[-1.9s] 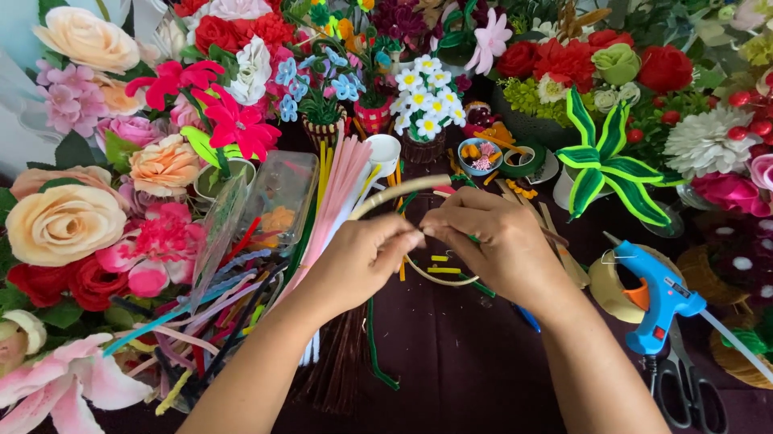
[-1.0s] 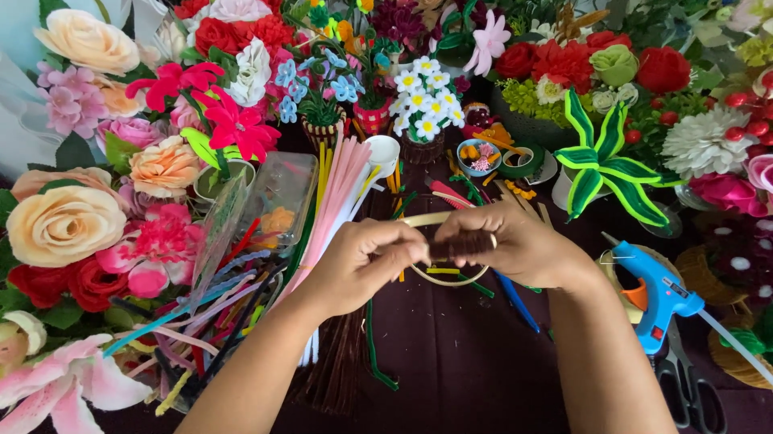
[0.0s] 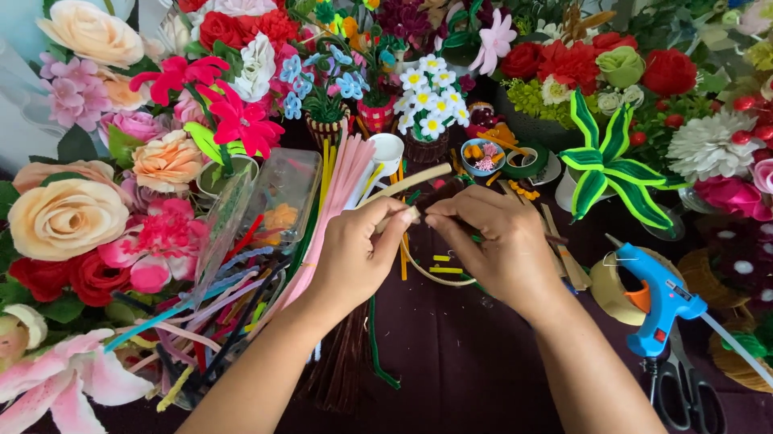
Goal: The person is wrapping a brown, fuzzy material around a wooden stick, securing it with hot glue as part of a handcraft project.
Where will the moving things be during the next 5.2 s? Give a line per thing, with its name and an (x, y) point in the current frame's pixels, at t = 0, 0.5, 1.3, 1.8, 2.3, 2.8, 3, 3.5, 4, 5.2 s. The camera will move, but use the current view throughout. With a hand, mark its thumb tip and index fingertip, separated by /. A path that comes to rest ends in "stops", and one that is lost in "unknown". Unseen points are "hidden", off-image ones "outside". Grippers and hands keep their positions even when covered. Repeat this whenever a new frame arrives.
wooden hoop partly wrapped in brown pipe cleaner: (413, 197) (427, 185) (429, 250) (422, 195) (443, 211) (446, 272) (444, 273) (415, 195) (449, 200) (417, 184)
left hand: (408, 216)/(418, 226) (398, 209)/(411, 219) (420, 261)/(422, 283) (396, 205)/(406, 217) (411, 226)/(418, 250) (430, 286)/(428, 309) (428, 286)/(427, 309) (407, 220)/(413, 241) (405, 221)/(415, 250) (402, 207)/(414, 223)
right hand: (430, 215)/(427, 216) (430, 226)/(422, 221) (439, 241)/(431, 238) (420, 216)/(415, 215) (437, 236)/(423, 233) (446, 265)/(433, 268) (440, 265)/(428, 266) (431, 218)/(427, 217) (434, 233)/(423, 229) (416, 214)/(418, 217)

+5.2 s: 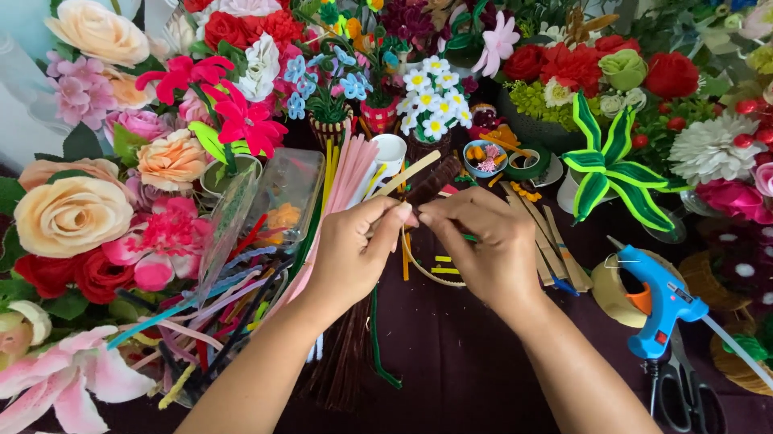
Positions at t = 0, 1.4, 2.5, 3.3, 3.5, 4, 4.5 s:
wooden hoop partly wrapped in brown pipe cleaner: (420, 184) (413, 220) (464, 244) (427, 265) (419, 234) (426, 174) (441, 185)
left hand: (405, 207)/(417, 223) (414, 249)/(426, 265) (427, 264)/(428, 295) (427, 291)/(426, 309) (426, 257)/(421, 282) (408, 213)/(422, 224) (401, 209)/(418, 237)
right hand: (419, 214)/(421, 218) (433, 236)/(434, 235) (445, 266)/(433, 263) (435, 274)/(436, 270) (438, 249)/(439, 246) (424, 213)/(423, 218) (417, 220)/(414, 220)

